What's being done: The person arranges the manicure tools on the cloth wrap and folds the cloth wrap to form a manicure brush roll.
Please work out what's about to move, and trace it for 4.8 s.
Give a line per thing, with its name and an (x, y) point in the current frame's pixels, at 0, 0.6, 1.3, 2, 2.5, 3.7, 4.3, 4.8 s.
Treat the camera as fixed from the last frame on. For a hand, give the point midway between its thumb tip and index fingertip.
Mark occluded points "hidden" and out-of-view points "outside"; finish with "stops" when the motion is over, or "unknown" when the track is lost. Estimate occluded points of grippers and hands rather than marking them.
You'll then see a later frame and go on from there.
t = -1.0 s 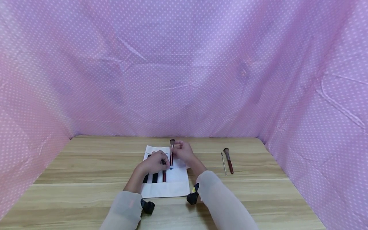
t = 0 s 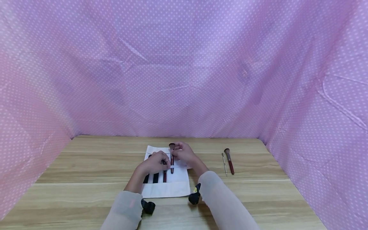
red-handled brush: (172, 158) (173, 162) (173, 167) (172, 170) stops
right hand: (169, 151) (169, 153) (170, 156) (170, 161) (185, 155) (220, 160) (214, 161) (213, 160)

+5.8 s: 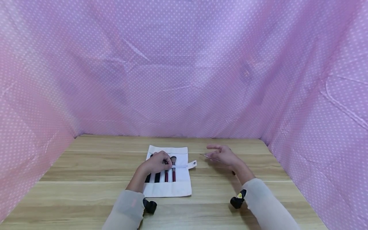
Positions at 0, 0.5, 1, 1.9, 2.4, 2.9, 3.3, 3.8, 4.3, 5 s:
thin metal cuticle pusher: (214, 159) (207, 157) (200, 154) (186, 150) (181, 152) (179, 156) (179, 161) (179, 167) (179, 170) (180, 171)
right hand: (208, 153) (201, 154) (196, 146) (186, 140) (180, 141) (178, 147) (177, 151) (178, 156) (179, 160) (190, 153)

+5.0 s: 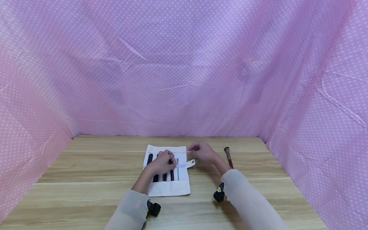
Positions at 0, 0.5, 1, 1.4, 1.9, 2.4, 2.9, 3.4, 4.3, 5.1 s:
red-handled brush: (229, 159) (229, 159) (229, 159) (230, 159) (229, 157) (224, 153) (212, 149) (198, 144) (184, 146) (183, 155)
left hand: (174, 168) (174, 168) (174, 168) (173, 168) (174, 168) (177, 165) (182, 165) (179, 168) stops
right hand: (188, 153) (217, 147) (231, 155) (226, 156) (224, 155) (220, 151) (208, 146) (195, 139) (184, 138) (181, 147)

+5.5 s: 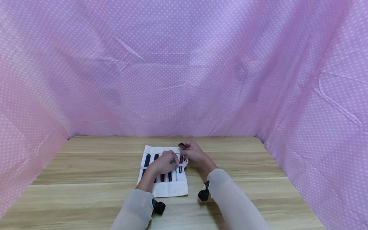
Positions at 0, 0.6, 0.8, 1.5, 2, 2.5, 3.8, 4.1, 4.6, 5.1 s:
white cloth wrap: (164, 171) (164, 171) (164, 171) (164, 171) (164, 171) (164, 171) (162, 172) (163, 173) (168, 176) (169, 177)
thin metal cuticle pusher: (175, 174) (175, 174) (175, 174) (175, 174) (175, 174) (175, 174) (175, 167) stops
red-handled brush: (181, 158) (181, 164) (180, 167) (180, 169) (180, 169) (180, 169) (180, 164) (179, 164) stops
left hand: (176, 167) (176, 167) (176, 167) (176, 167) (176, 168) (174, 161) (161, 158) (159, 160) (156, 168) (157, 168)
right hand: (179, 152) (178, 153) (179, 154) (179, 158) (180, 156) (186, 152) (169, 194) (173, 192) (189, 184) (179, 189)

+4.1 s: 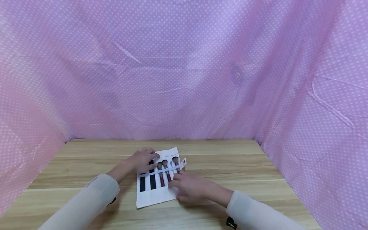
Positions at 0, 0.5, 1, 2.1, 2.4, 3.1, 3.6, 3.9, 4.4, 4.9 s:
white cloth wrap: (160, 176) (166, 179) (166, 180) (182, 182) (183, 183) (184, 184) (184, 184) (184, 181) (183, 174) (184, 173)
red-handled brush: (167, 172) (170, 171) (170, 171) (182, 173) (182, 174) (185, 174) (185, 174) (185, 174) (185, 174) hidden
thin metal cuticle pusher: (173, 169) (174, 167) (174, 168) (183, 169) stops
left hand: (157, 163) (154, 170) (155, 171) (168, 189) (169, 190) (164, 201) (166, 200) (166, 198) (163, 181) (160, 174)
right hand: (171, 195) (187, 186) (177, 192) (198, 185) (194, 188) (203, 203) (202, 200) (204, 195) (203, 181) (203, 175)

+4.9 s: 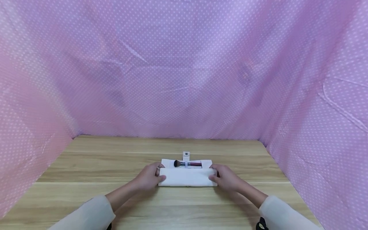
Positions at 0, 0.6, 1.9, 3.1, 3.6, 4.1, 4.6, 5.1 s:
white cloth wrap: (187, 174) (188, 174) (187, 174) (187, 167) stops
left hand: (163, 175) (163, 176) (172, 185) (171, 166) (169, 165) (168, 165) (178, 163) (179, 163)
right hand: (207, 177) (209, 176) (202, 183) (201, 164) (200, 164) (200, 164) (198, 163) (191, 160)

